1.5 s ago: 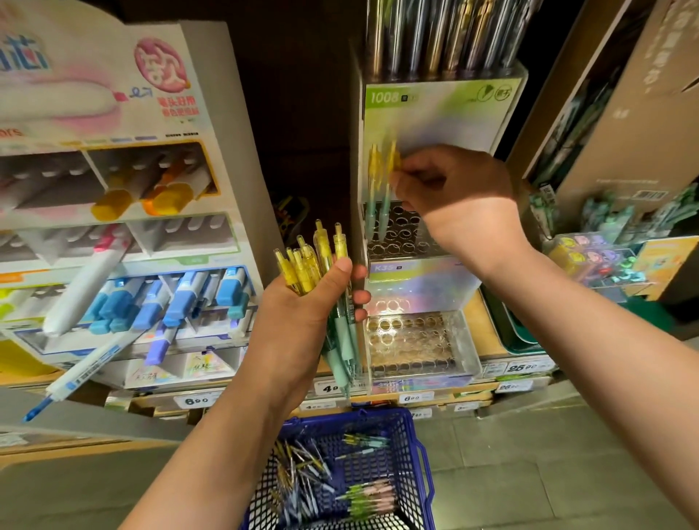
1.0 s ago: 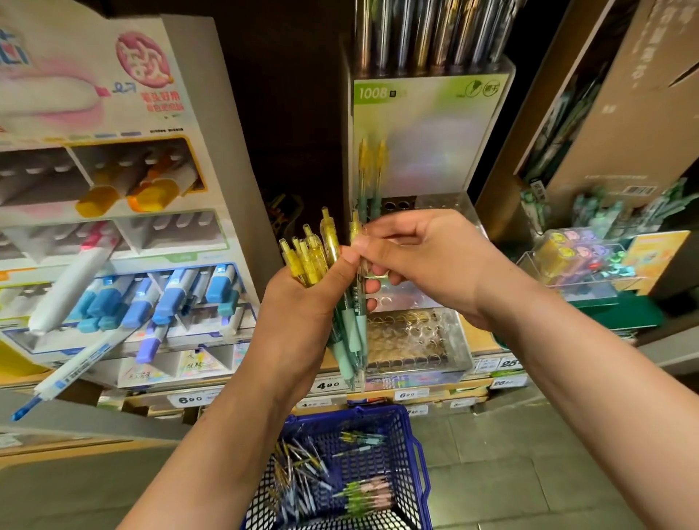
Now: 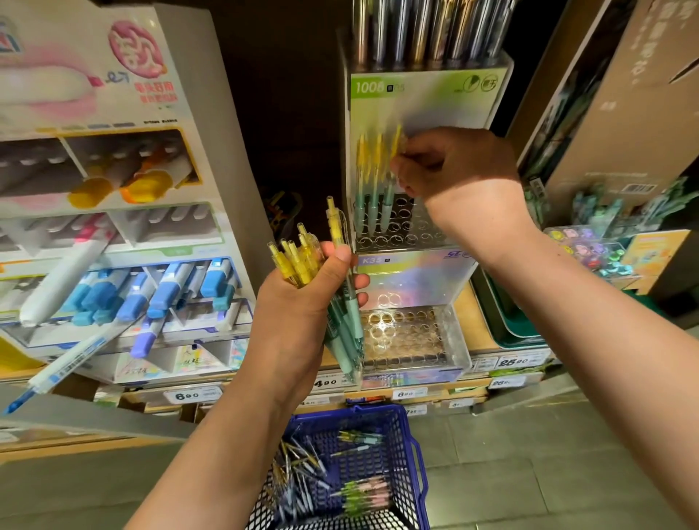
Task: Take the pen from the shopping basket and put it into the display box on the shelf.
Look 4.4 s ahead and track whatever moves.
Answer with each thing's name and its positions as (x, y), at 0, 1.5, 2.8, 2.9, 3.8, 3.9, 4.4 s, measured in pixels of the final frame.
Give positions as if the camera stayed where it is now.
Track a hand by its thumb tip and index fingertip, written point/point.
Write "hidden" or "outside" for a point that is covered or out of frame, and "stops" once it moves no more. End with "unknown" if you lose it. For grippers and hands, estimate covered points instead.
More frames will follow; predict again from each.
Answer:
bunch of yellow and mint pens: (325, 293) (335, 308) (332, 320) (332, 322) (333, 315) (338, 317) (330, 326)
yellow and mint pen: (344, 273) (407, 179) (401, 180) (401, 180) (401, 180) (401, 180) hidden
yellow and mint pen: hidden (351, 303) (379, 166) (363, 182) hidden hidden hidden
yellow and mint pen: hidden hidden hidden hidden (362, 284) (370, 285) (425, 138)
left hand: (345, 252)/(349, 255) (356, 258)/(365, 268) (345, 272)/(356, 277) (341, 275)/(353, 279) (359, 268)/(376, 270) (369, 275)/(379, 274) (349, 271)/(362, 282)
right hand: (392, 159)/(397, 158) (409, 158)/(411, 173) (398, 142)/(386, 146) (378, 154)/(374, 155) (353, 239)/(354, 237) (358, 234)/(368, 230) (443, 117)/(441, 111)

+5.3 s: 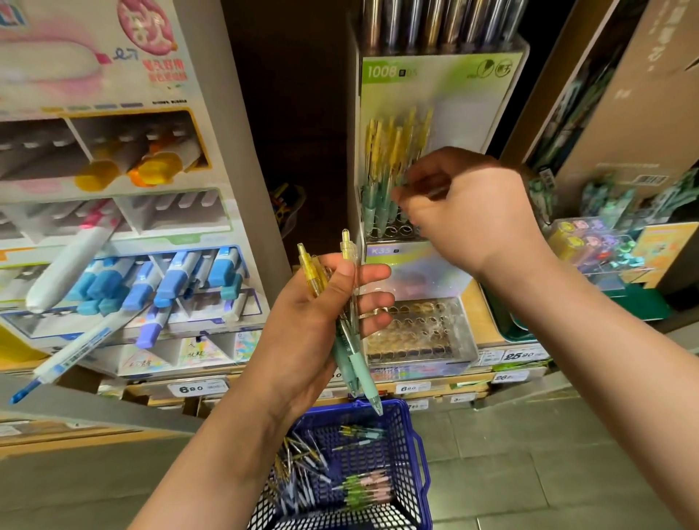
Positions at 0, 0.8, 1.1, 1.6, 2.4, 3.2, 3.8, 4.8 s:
bunch of yellow and mint pens: (341, 319) (339, 328) (330, 339) (353, 322) (350, 317) hidden hidden hidden
yellow and mint pen: (351, 306) (360, 305) (401, 213) (437, 133) hidden hidden hidden hidden
yellow and mint pen: hidden hidden hidden (363, 320) (375, 290) (460, 139) (419, 171) hidden
yellow and mint pen: hidden hidden hidden hidden hidden (343, 298) (349, 290) (411, 125)
left hand: (346, 261)/(362, 262) (348, 261)/(390, 275) (340, 266)/(353, 289) (370, 270)/(376, 275) (373, 272)/(390, 279) (334, 247)/(359, 265) (345, 269)/(379, 259) (353, 285)/(361, 269)
right hand: (392, 182)/(401, 182) (362, 254)/(356, 263) (441, 169)/(431, 169) (465, 104)/(460, 92) (405, 181)/(410, 202) (487, 123)/(477, 117) (430, 151)/(423, 165) (427, 93)/(427, 87)

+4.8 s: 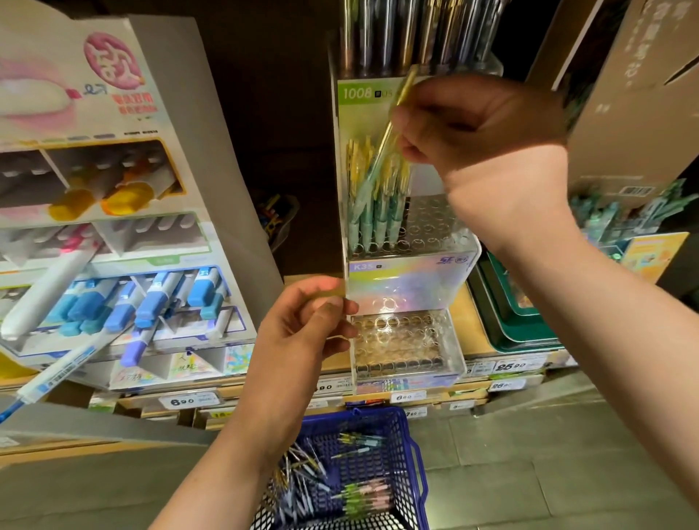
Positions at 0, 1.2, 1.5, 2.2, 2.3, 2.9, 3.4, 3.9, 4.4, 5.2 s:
yellow and mint pen: (382, 148) (359, 206) (359, 206) hidden hidden hidden hidden hidden hidden hidden
second bunch of yellow and mint pens: hidden hidden hidden hidden hidden hidden hidden (315, 477) (297, 484) (304, 478)
left hand: (335, 301)/(344, 285) (323, 307)/(334, 293) (326, 309)/(339, 304) (286, 487)/(295, 483) (292, 497)/(298, 494) (323, 457)/(325, 460) (300, 470)/(307, 476) (319, 462)/(320, 458) (303, 463)/(307, 465) (300, 455)/(305, 460)
right hand: (399, 115)/(398, 109) (374, 217)/(367, 218) (395, 203)/(388, 199) (363, 492)/(362, 472) (360, 502)/(359, 484) (360, 482)/(357, 465) (361, 442)/(357, 438) (316, 476)/(315, 473) (369, 469)/(358, 466) (315, 480)/(321, 478)

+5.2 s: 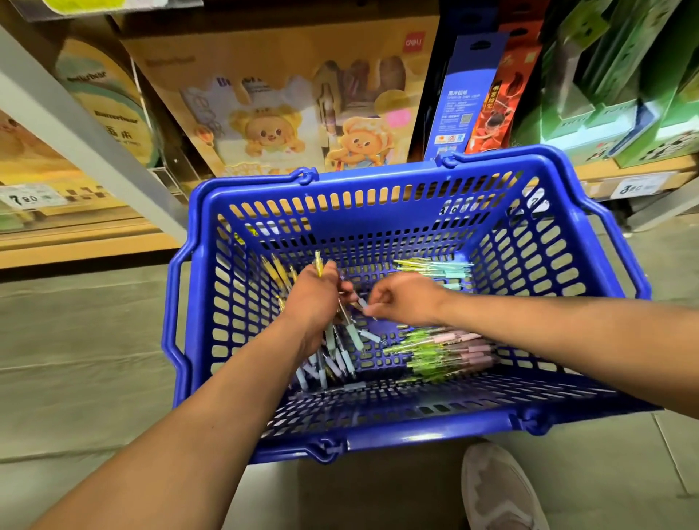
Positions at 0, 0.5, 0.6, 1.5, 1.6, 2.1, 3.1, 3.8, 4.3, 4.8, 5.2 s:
second bunch of yellow and mint pens: (339, 304) (327, 314) (328, 313) (331, 307) (328, 305) (325, 310) (329, 297) (327, 301) (354, 301) (340, 305) (327, 307)
left hand: (329, 262)/(339, 273) (335, 288)/(338, 291) (334, 286)/(331, 288) (331, 271)/(338, 273) (327, 273)/(335, 272) (343, 281)/(350, 289) (334, 266)/(332, 270) (347, 273)/(344, 281) (361, 268)/(365, 273) (348, 273)/(339, 276) (351, 280)/(352, 287)
right hand: (360, 311)/(369, 311) (429, 285)/(421, 284) (409, 285)/(413, 287) (405, 292)/(393, 286) (428, 286)/(410, 274) (440, 275)/(420, 273) (426, 284)/(409, 266) (431, 274)/(407, 266) (363, 295)/(361, 284) (418, 280)/(407, 268) (438, 271)/(424, 267)

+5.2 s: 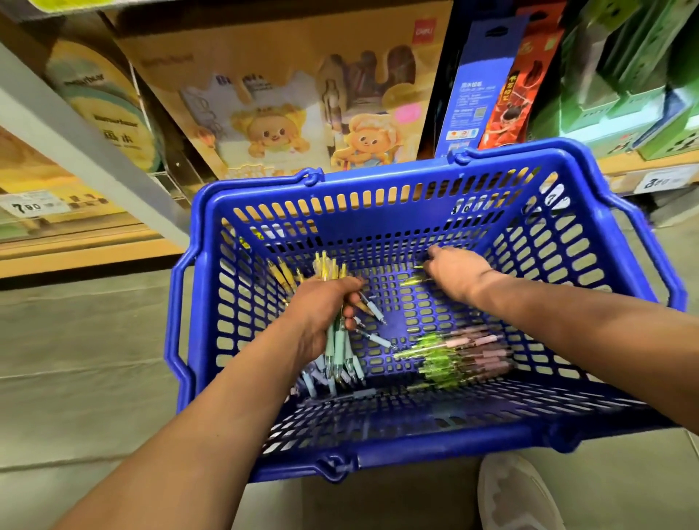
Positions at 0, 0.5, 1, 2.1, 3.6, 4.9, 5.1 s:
second bunch of yellow and mint pens: (335, 311) (346, 309) (351, 313) (361, 303) hidden hidden hidden
yellow and mint pen: (428, 278) (395, 275) hidden hidden hidden hidden hidden
yellow and mint pen: hidden hidden (455, 267) (421, 284) hidden hidden hidden
left hand: (359, 284)/(361, 291) (357, 279)/(361, 282) (361, 290)/(360, 289) (376, 274)/(375, 275) unknown
right hand: (450, 271)/(435, 267) (398, 281)/(399, 287) (379, 315)/(373, 322) (393, 269)/(385, 275) unknown

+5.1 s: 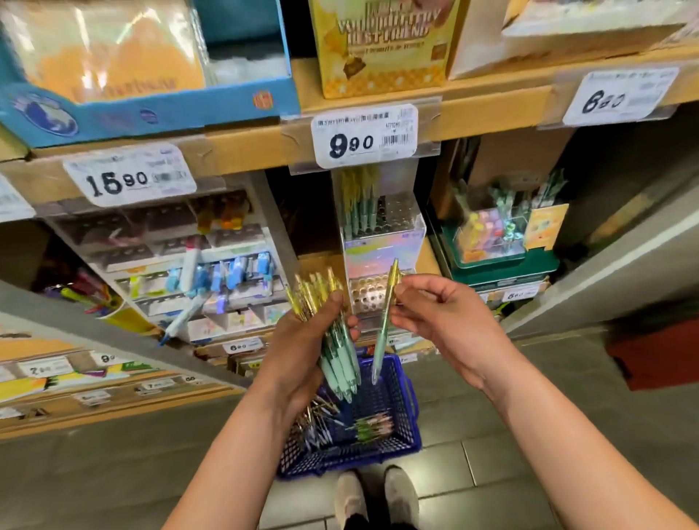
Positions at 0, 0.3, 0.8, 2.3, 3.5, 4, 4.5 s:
second bunch of yellow and mint pens: (329, 333) (325, 299) (330, 287) (337, 285) (344, 274) stops
yellow and mint pen: (384, 321) (379, 267) (367, 187) hidden hidden hidden hidden
yellow and mint pen: hidden hidden hidden hidden (362, 266) (391, 204) (380, 196)
left hand: (343, 296)/(347, 300) (337, 270)/(345, 273) (342, 259)/(347, 263) (351, 257)/(352, 258) (365, 255)/(365, 249) (358, 255)/(360, 248) (354, 251)/(353, 248)
right hand: (397, 293)/(393, 289) (391, 250)/(384, 249) (374, 172)/(374, 171) (409, 174)/(404, 164) (357, 232)/(362, 233) (400, 175)/(402, 171) (382, 181)/(386, 172)

